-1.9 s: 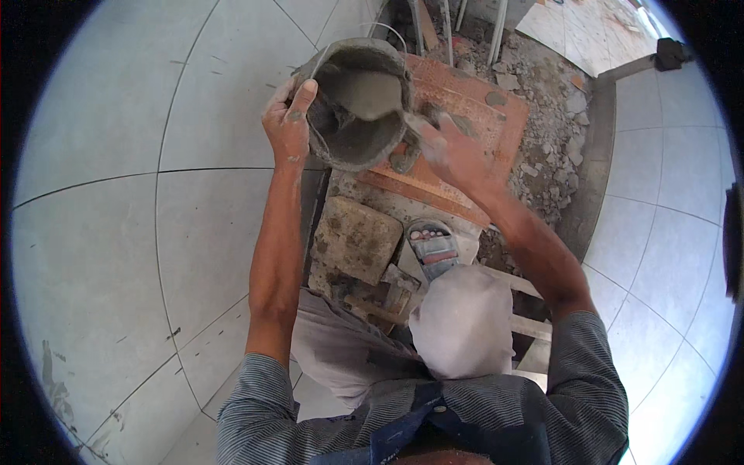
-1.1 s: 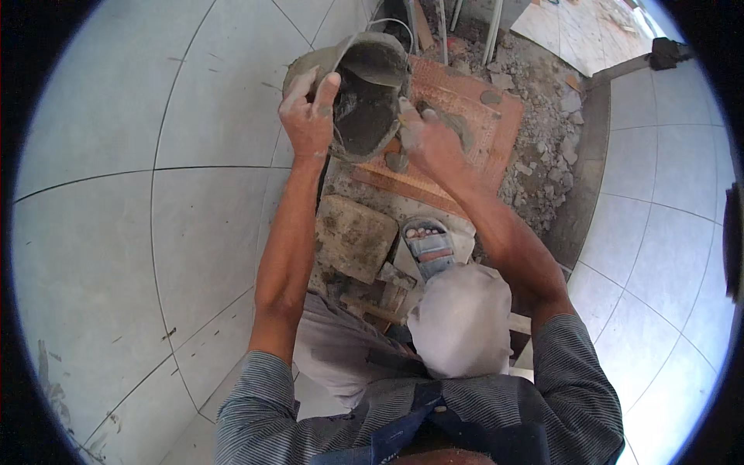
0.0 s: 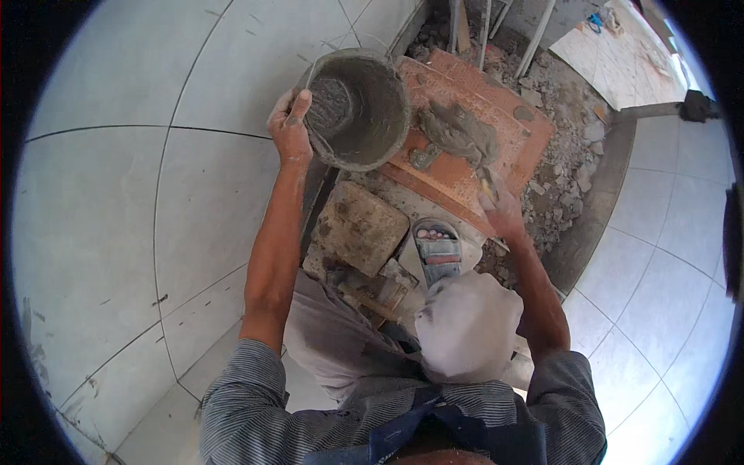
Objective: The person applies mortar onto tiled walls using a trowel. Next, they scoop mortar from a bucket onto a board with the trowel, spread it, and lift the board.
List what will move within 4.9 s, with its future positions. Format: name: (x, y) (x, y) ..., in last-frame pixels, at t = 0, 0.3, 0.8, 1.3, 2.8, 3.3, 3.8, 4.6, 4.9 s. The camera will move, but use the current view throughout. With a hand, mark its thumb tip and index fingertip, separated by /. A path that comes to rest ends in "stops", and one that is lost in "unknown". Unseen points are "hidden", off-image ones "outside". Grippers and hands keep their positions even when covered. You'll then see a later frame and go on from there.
mortar bucket with wire handle: (353, 109) (358, 114) (376, 116) (383, 108) (333, 230) (324, 244) stops
wooden-handled trowel: (471, 153) (424, 140) (373, 134) (407, 140) (458, 152) (464, 145) (472, 179) (476, 194) (489, 172)
left hand: (305, 92)/(301, 87) (314, 94)/(309, 88) (334, 93)/(331, 86) (372, 90)/(358, 81) (268, 228)/(277, 221) (268, 235)/(272, 234) stops
right hand: (484, 196)/(487, 176) (454, 193)/(454, 167) (419, 183)/(407, 156) (423, 182)/(423, 151) (460, 176)/(447, 180) (480, 187)/(476, 177) (474, 210)/(473, 208) (482, 226)/(483, 222) (496, 207)/(498, 203)

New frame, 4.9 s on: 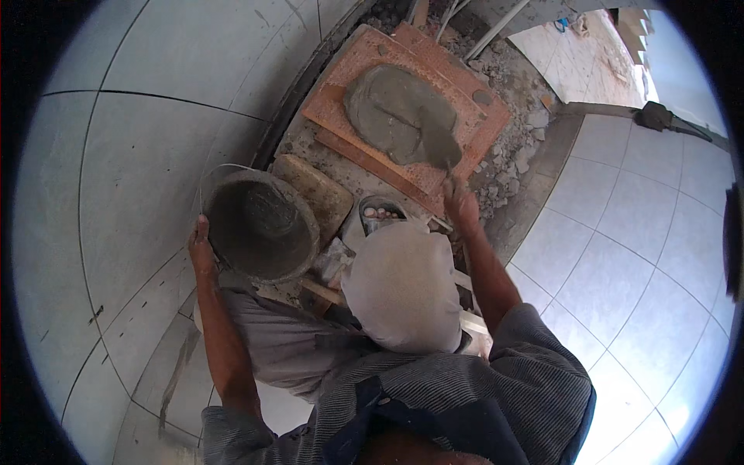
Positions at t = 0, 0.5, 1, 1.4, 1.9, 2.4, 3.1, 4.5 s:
mortar bucket with wire handle: (262, 224) (263, 221) (265, 222) (261, 228) (265, 226) (262, 226) (286, 213) (268, 227)
wooden-handled trowel: (443, 151) (399, 132) (404, 114) (390, 126) (423, 145) (434, 140) (442, 128) (276, 210)
left hand: (203, 215)/(206, 216) (207, 207)/(207, 212) (204, 213)/(205, 215) (202, 218)/(203, 221) (206, 221)/(207, 229) (205, 222)/(207, 238) (216, 221)/(219, 221) (214, 228)/(215, 230)
right hand: (447, 187)/(449, 183) (409, 156)/(398, 163) (413, 128)/(420, 124) (414, 154)/(414, 142) (436, 175)/(437, 169) (432, 163)/(423, 167) (432, 161)/(444, 153) (343, 143)/(340, 124)

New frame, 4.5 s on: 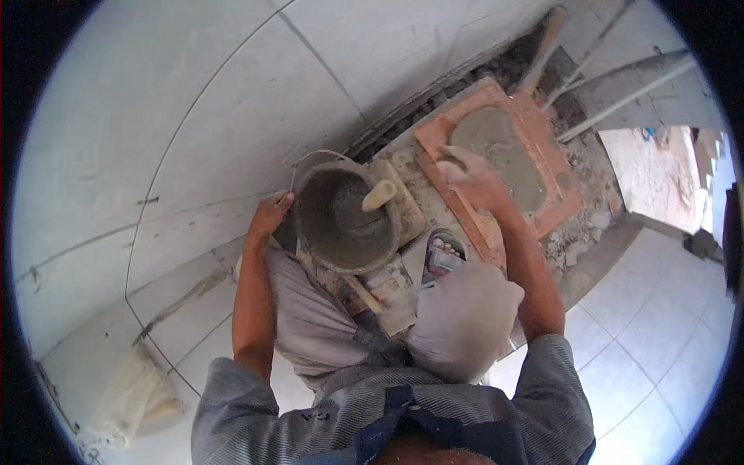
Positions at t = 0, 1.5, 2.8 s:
left hand: (291, 194)/(288, 197) (412, 116)/(402, 121) unknown
right hand: (447, 168)/(447, 152) (550, 194)/(554, 188) unknown

